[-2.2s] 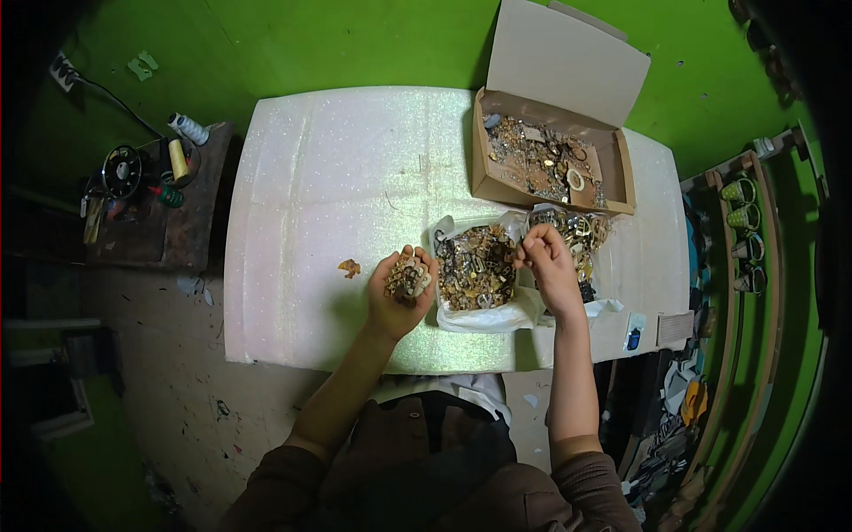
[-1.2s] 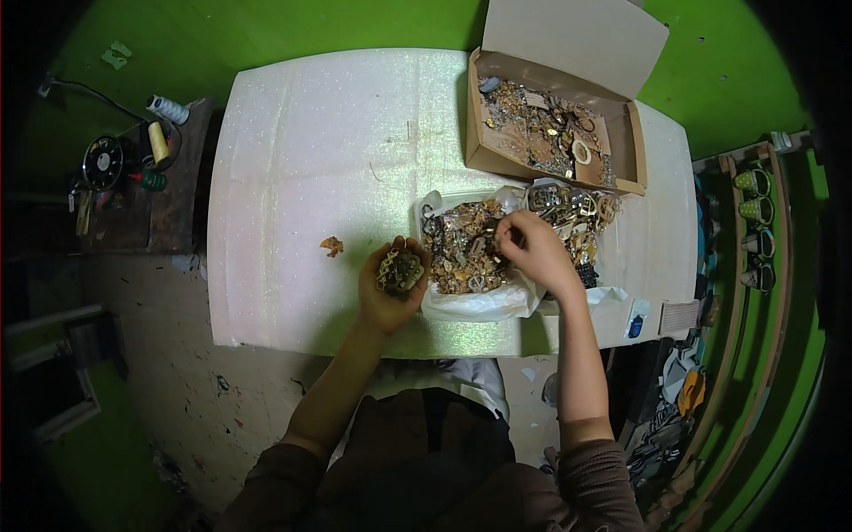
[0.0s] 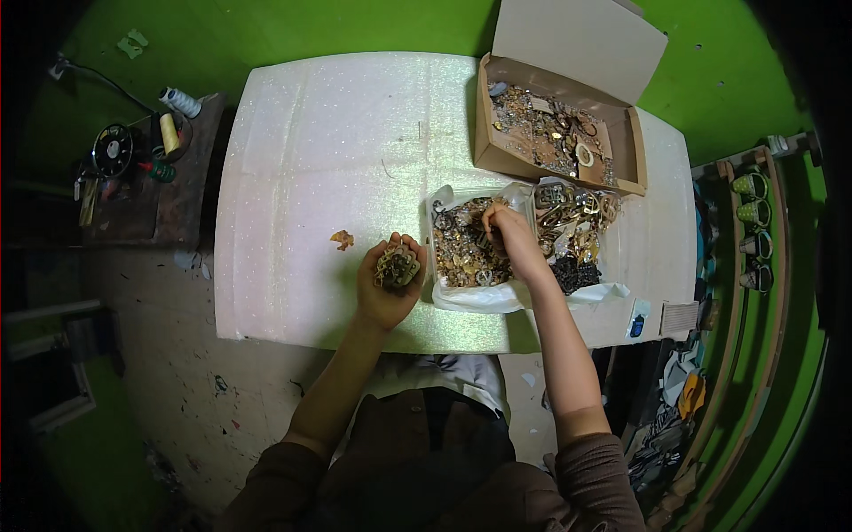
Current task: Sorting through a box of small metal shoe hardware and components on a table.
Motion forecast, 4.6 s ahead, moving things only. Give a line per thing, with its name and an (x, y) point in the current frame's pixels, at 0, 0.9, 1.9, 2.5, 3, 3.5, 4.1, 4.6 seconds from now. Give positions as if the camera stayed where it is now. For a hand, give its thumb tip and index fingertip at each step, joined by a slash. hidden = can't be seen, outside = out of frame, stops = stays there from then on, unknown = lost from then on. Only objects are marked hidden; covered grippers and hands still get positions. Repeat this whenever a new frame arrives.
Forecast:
handful of small gold metal hardware: hidden (394, 270) (415, 252) (446, 252) (489, 299) (496, 300) (503, 303) (513, 276)
black chain: (479, 221) (465, 224) (592, 235) (675, 267) (552, 275) (561, 283) hidden hidden
right hand: (493, 215)/(488, 225) (478, 225)/(480, 220) (622, 223)/(611, 234) (686, 253)/(679, 262) (571, 277)/(567, 271) (581, 283)/(576, 279) (585, 267)/(570, 258) (560, 291)/(553, 276)

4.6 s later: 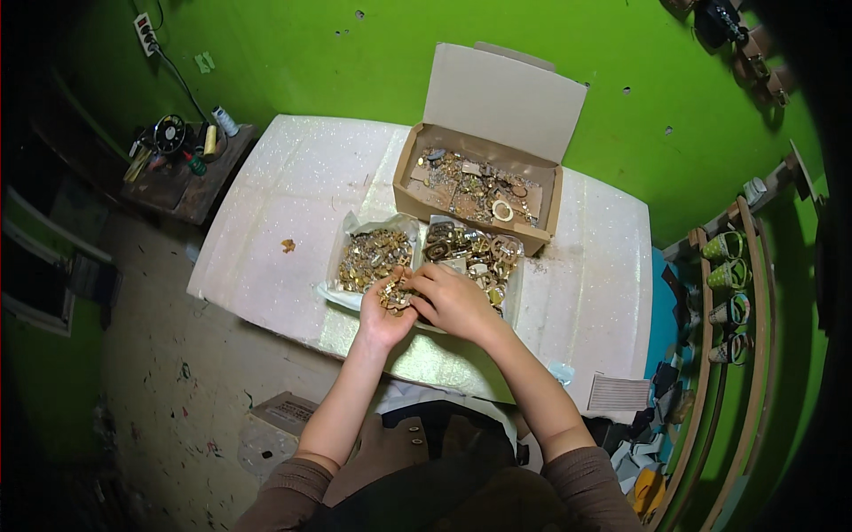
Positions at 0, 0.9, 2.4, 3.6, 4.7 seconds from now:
handful of small gold metal hardware: (394, 294) (356, 276) (366, 263) (382, 270) (363, 269)
left hand: (391, 276)/(400, 269) (362, 259)/(378, 259) (365, 244)/(374, 238) (373, 254)/(378, 246) (356, 251)/(368, 241)
right hand: (417, 303)/(411, 287) (346, 278)/(353, 262) (378, 253)/(377, 243) (491, 262)/(495, 257) (378, 264)/(381, 266)

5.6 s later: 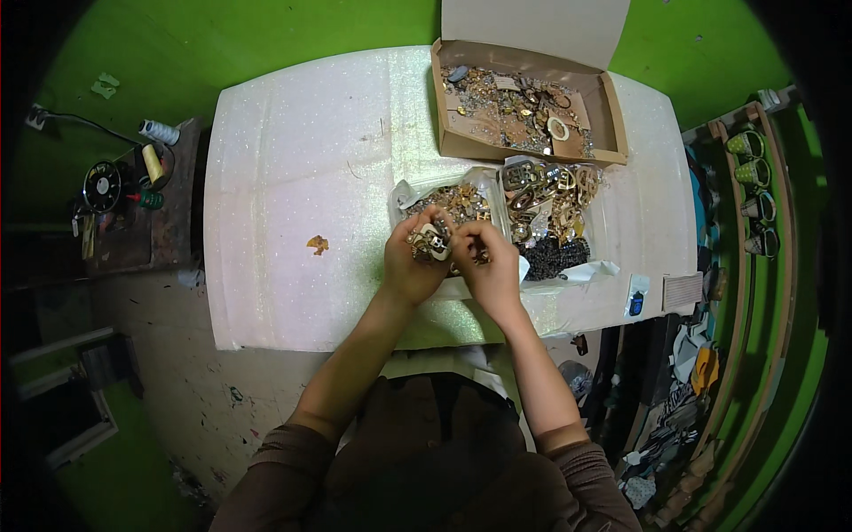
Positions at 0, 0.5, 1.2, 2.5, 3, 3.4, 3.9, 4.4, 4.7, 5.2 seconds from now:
handful of small gold metal hardware: (427, 241) (426, 242) (443, 249) (495, 261) (494, 263) (484, 247) (456, 249) (423, 258) stops
tan rectangular buckle: hidden (453, 216) (467, 221) (510, 238) (571, 205) hidden hidden hidden hidden hidden
cream square buckle: (438, 242) (435, 242) (451, 248) (500, 258) (498, 256) (489, 241) (464, 246) (428, 249) (429, 253) (443, 249)
left hand: (418, 218)/(435, 208) (420, 213)/(435, 202) (432, 219)/(456, 205) (480, 235)/(495, 223) (478, 237)/(488, 227) (471, 220)/(480, 211) (441, 220)/(460, 205) (409, 226)/(425, 214) stops
right hand: (456, 242)/(461, 236) (475, 223)/(473, 216) (479, 230)/(483, 223) (541, 241)/(533, 234) (584, 208)/(576, 199) (568, 207)/(565, 199) (484, 247)/(483, 241) (450, 258)/(452, 247) (452, 265)/(455, 257) (467, 257)/(468, 252)

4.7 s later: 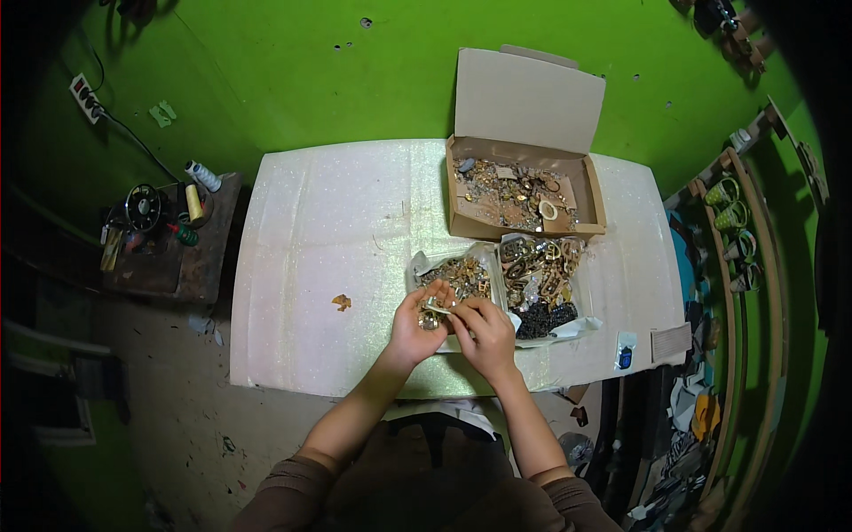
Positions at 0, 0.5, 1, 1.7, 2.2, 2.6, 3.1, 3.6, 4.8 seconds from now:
handful of small gold metal hardware: (429, 317) (428, 317) (452, 322) (507, 315) (501, 313) (464, 308) (441, 307) (427, 310) (424, 320)
cream square buckle: (437, 309) (448, 307) (487, 312) (556, 288) hidden hidden hidden hidden hidden
left hand: (423, 290)/(437, 283) (424, 291)/(439, 282) (442, 299)/(455, 290) (496, 295)/(508, 282) (487, 296)/(495, 274) (446, 293)/(457, 268) (429, 287)/(446, 266) (418, 292)/(438, 274) (421, 299)/(443, 286)
right hand: (455, 319)/(457, 312) (467, 313)/(468, 310) (503, 318)/(495, 315) (570, 288)/(570, 286) (562, 295)/(557, 284) (498, 315)/(497, 308) (451, 321)/(457, 307) (437, 326)/(443, 317) (438, 332)/(440, 326)

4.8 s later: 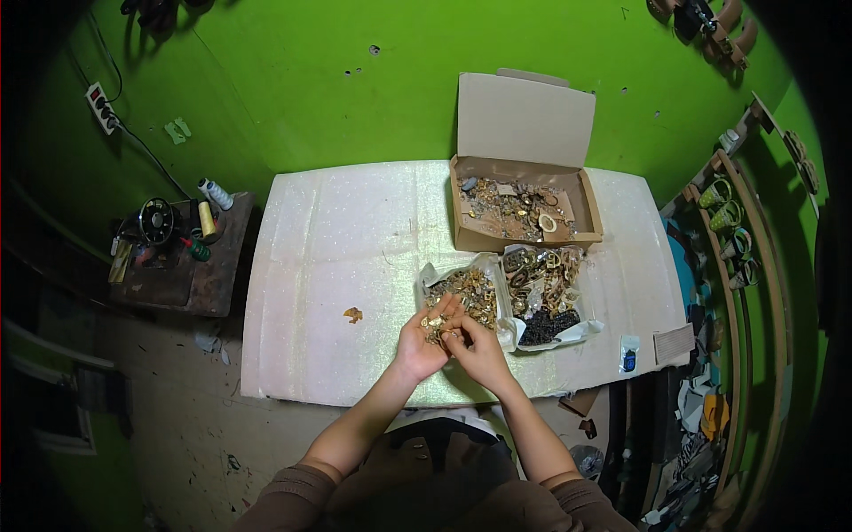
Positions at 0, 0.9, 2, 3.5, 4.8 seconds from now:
handful of small gold metal hardware: (434, 329) (478, 314) (508, 312) (494, 318) (439, 330)
left hand: (430, 308)/(451, 296) (467, 296)/(487, 281) (495, 297)/(507, 280) (481, 298)/(500, 283) (434, 308)/(456, 300)
right hand: (448, 338)/(450, 332) (519, 317)/(507, 307) (577, 304)/(573, 301) (516, 320)/(517, 316) (457, 324)/(458, 323)

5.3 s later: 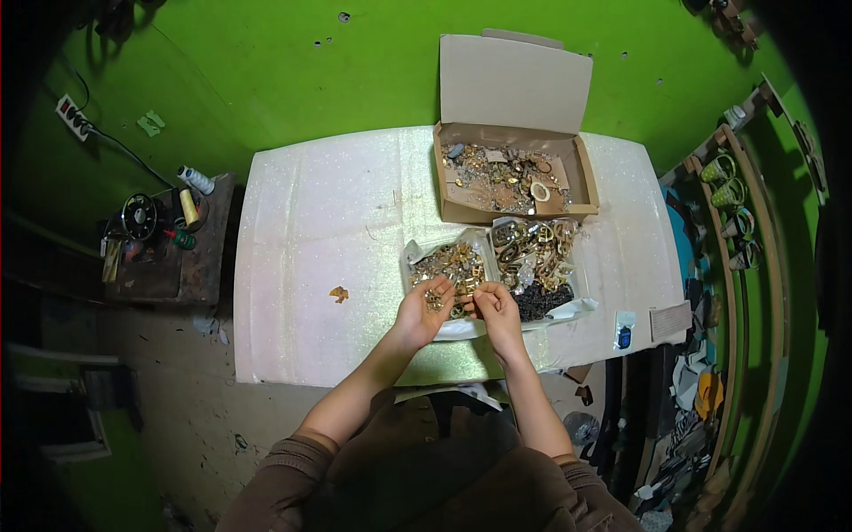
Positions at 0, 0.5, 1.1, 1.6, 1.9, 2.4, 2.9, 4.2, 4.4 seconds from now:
small gold metal ornament: (470, 297) (494, 299) (530, 296) (556, 276) hidden hidden hidden hidden hidden
left hand: (424, 281)/(443, 277) (457, 272)/(464, 263) (530, 301)/(525, 294) (545, 293)/(543, 281) (542, 297)/(539, 290) (475, 294)/(477, 284) (356, 297)/(357, 288) (389, 286)/(392, 279) (408, 285)/(411, 275)
right hand: (477, 292)/(474, 289) (496, 294)/(495, 291) (536, 292)/(529, 283) (573, 272)/(568, 270) (568, 270)/(564, 268) (519, 287)/(515, 284) (382, 263)/(377, 257) (406, 279)/(402, 271) (453, 263)/(452, 258)

